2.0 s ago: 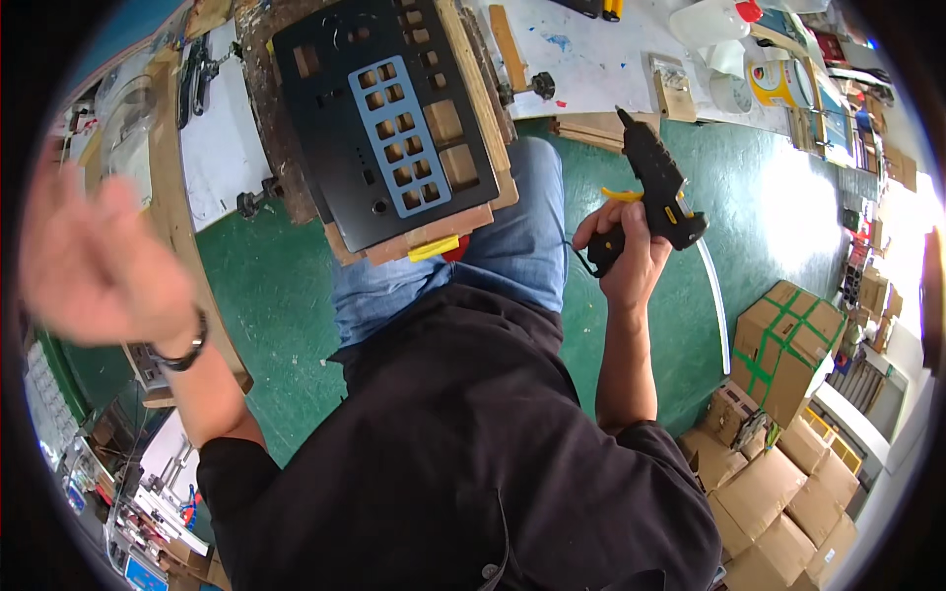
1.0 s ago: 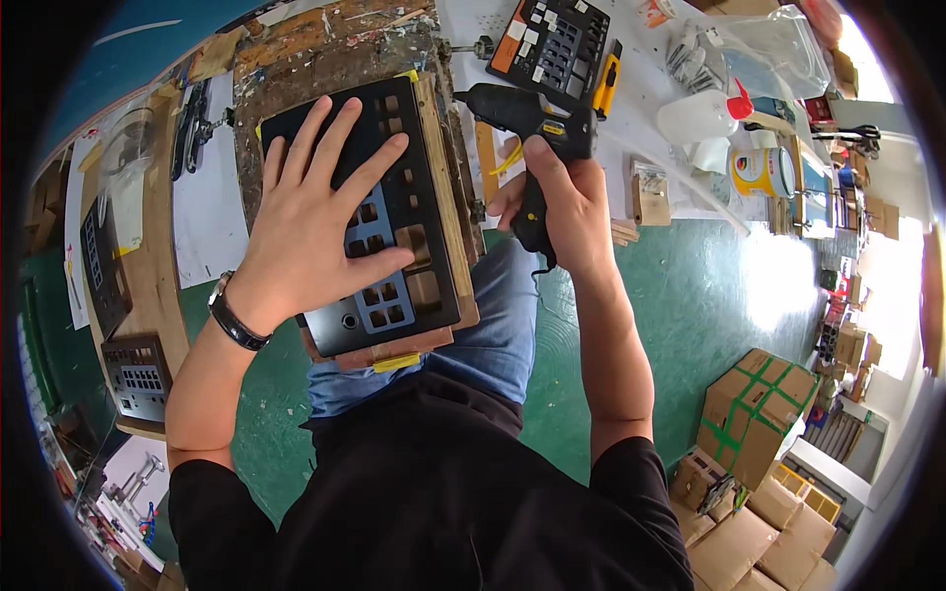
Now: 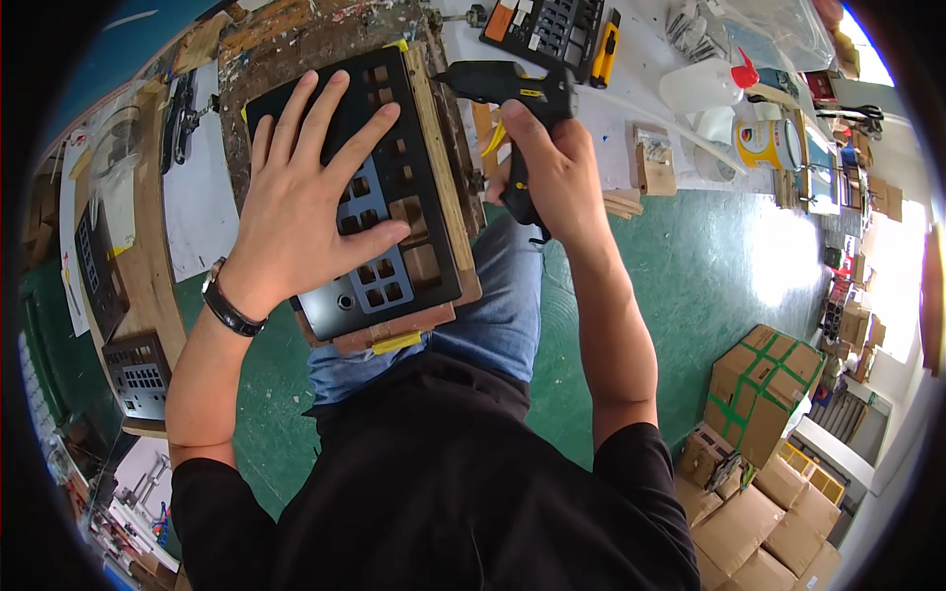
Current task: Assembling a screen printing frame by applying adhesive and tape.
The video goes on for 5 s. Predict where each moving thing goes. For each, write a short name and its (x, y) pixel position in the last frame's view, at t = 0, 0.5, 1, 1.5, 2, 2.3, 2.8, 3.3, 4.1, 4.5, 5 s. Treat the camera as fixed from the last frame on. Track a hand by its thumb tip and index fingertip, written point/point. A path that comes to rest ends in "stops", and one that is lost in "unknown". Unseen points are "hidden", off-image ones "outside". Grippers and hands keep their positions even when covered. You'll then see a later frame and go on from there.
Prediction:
black and yellow hot glue gun: (520, 92) (549, 249) (541, 262) (557, 268) (549, 248) (566, 255) (591, 163) (608, 284) (477, 331) (525, 358) (402, 351)
right hand: (514, 115)/(502, 139) (547, 276)/(531, 275) (538, 288)/(526, 288) (548, 294)/(535, 283) (541, 272)/(524, 281) (556, 286)/(536, 270) (567, 217)/(563, 198) (584, 316)/(587, 284) (487, 383)/(495, 329) (547, 413)/(549, 387) (510, 380)/(500, 359)

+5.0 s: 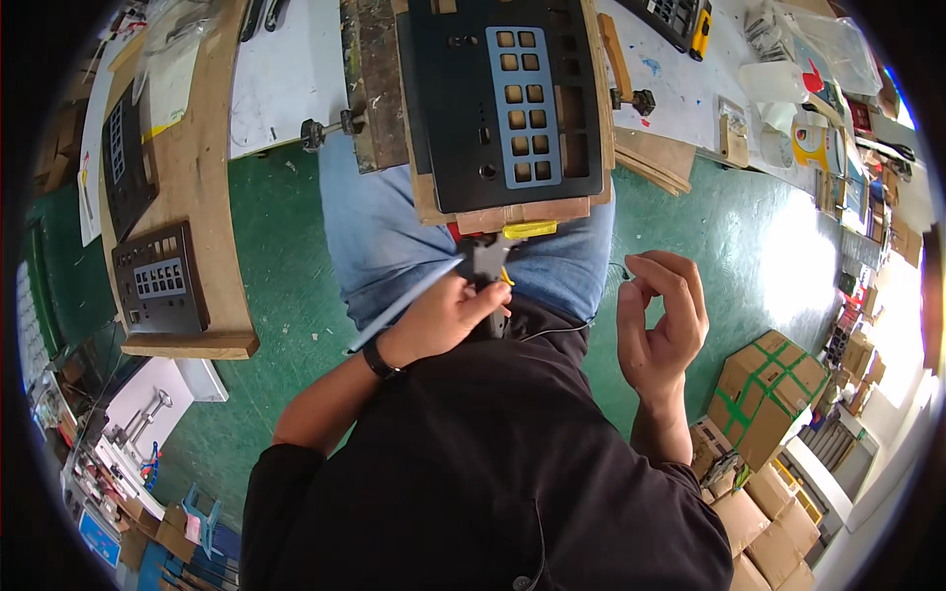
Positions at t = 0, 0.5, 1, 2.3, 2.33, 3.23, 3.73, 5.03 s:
black and yellow hot glue gun: (486, 266) (337, 275) (250, 120) outside (291, 0) (289, 18) (300, 155) (334, 208)
left hand: (501, 297)/(500, 290) (361, 296)/(383, 288) (263, 139)/(317, 110) (315, 7)/(346, 22) (316, 6)/(346, 22) (308, 25)/(340, 47) (323, 174)/(355, 186) (353, 237)/(376, 253)
right hand: (627, 292)/(629, 264) (583, 160)/(587, 104) (448, 71)/outside (455, 88)/outside (455, 88)/outside (445, 91)/outside (456, 89)/outside unknown

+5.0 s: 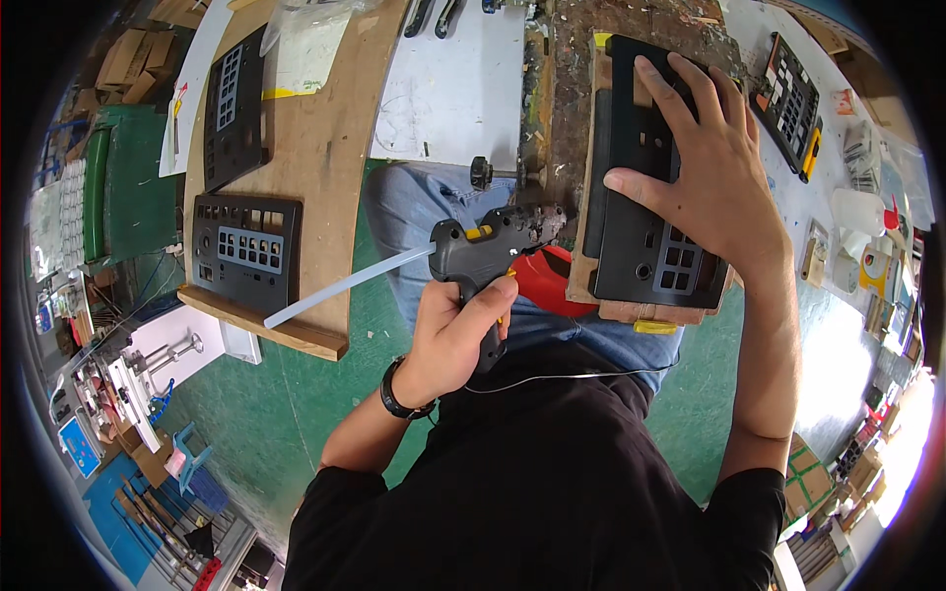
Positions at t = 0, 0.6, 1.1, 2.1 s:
black and yellow hot glue gun: (483, 251) (491, 267) (487, 268) (337, 83)
left hand: (497, 287)/(514, 307) (507, 303)/(520, 302) (506, 312)/(515, 310) (345, 108)/(309, 92)

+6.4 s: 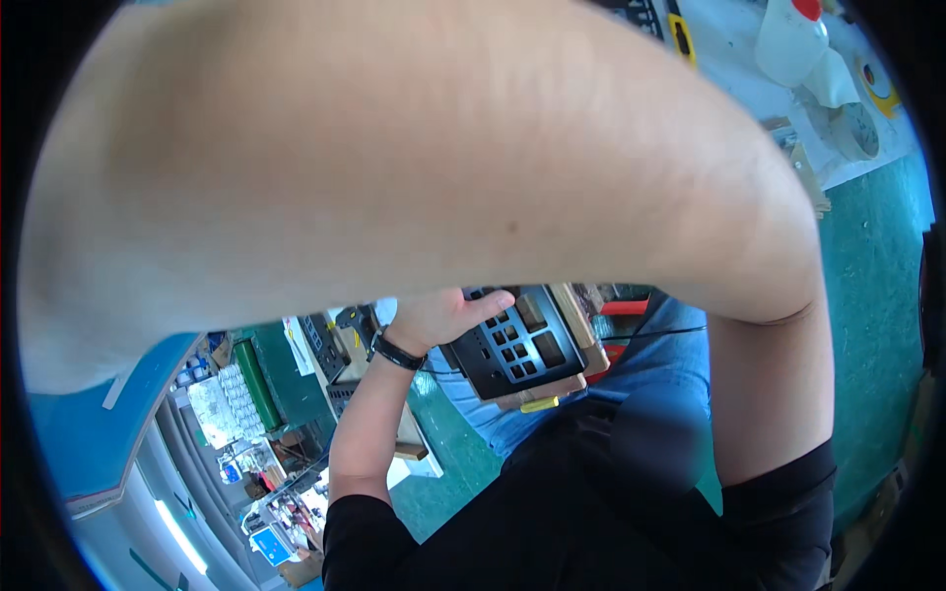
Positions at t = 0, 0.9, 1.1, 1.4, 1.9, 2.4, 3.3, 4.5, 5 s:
wooden screen printing frame with blue mesh: (96, 406) (107, 409) (106, 402) (99, 368) (168, 258) (223, 225) (158, 225) (167, 233) (168, 233)
left hand: (511, 303)/(488, 236) (519, 274)/(490, 196) (520, 274)/(491, 197) (524, 273)/(491, 194) (531, 267)/(494, 189) unknown

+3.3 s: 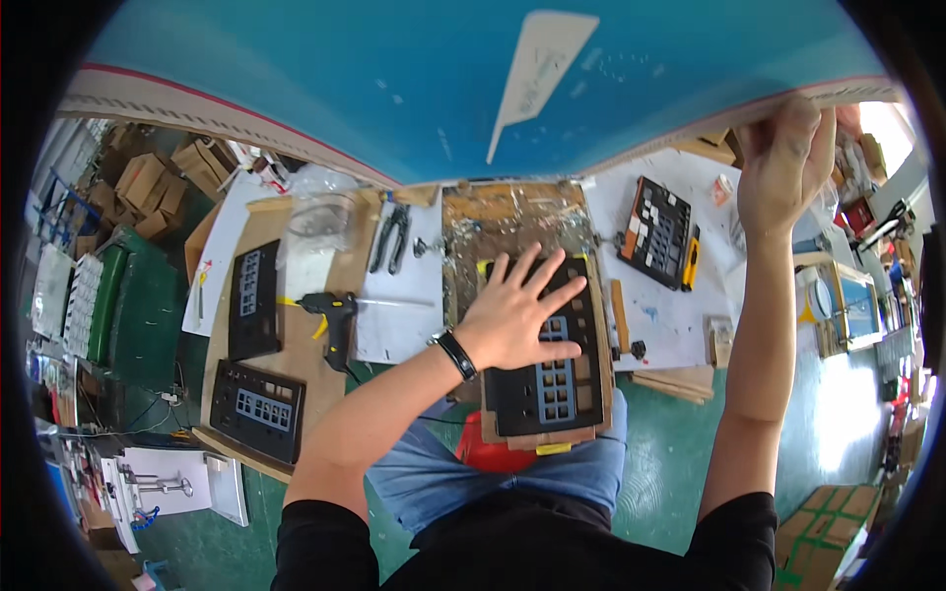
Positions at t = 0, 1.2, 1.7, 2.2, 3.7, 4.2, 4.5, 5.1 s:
wooden screen printing frame with blue mesh: (503, 52) (497, 65) (497, 66) (497, 66) (508, 381) (500, 368) (495, 364) (499, 372)
right hand: (816, 92)/(778, 56) (822, 97)/(772, 69) (822, 96)/(776, 65) (821, 97)/(771, 73) (649, 406)/(642, 395) (627, 405)/(618, 388) (564, 416)/(555, 395) (547, 436)/(539, 405)

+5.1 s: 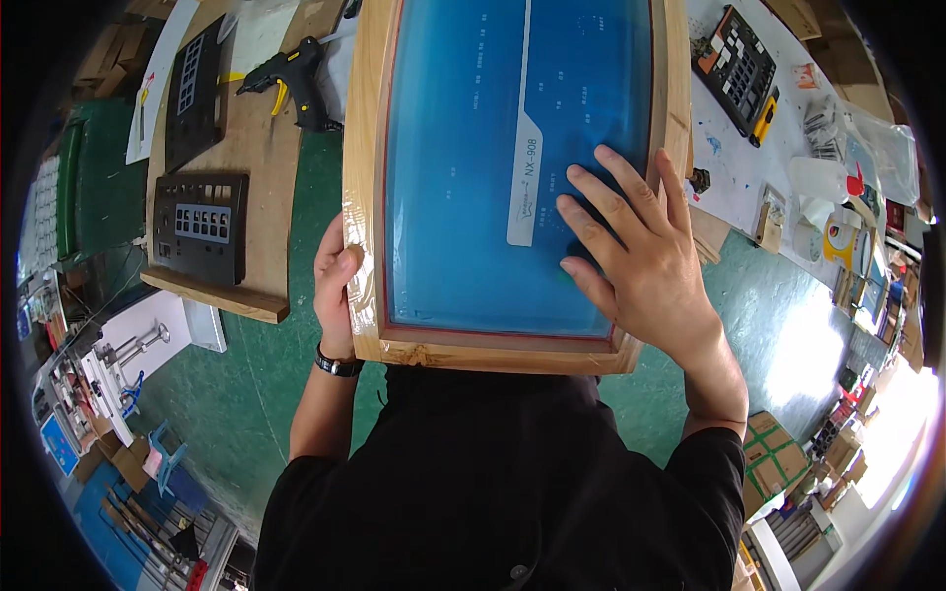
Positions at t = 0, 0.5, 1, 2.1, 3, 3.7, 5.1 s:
wooden screen printing frame with blue mesh: (514, 152) (515, 153) (513, 160) (500, 173) (499, 172) (512, 149) (520, 138)
left hand: (344, 253)/(365, 204) (342, 252)/(366, 204) (345, 250)/(369, 208) (323, 255)/(354, 218) (317, 253)/(350, 220) (336, 257)/(369, 216) (333, 243)/(367, 211)
right hand: (574, 258)/(572, 210) (579, 272)/(577, 230) (574, 261)/(572, 226) (577, 262)/(571, 229) (594, 267)/(587, 238) (609, 139)/(598, 103) (566, 27)/outside

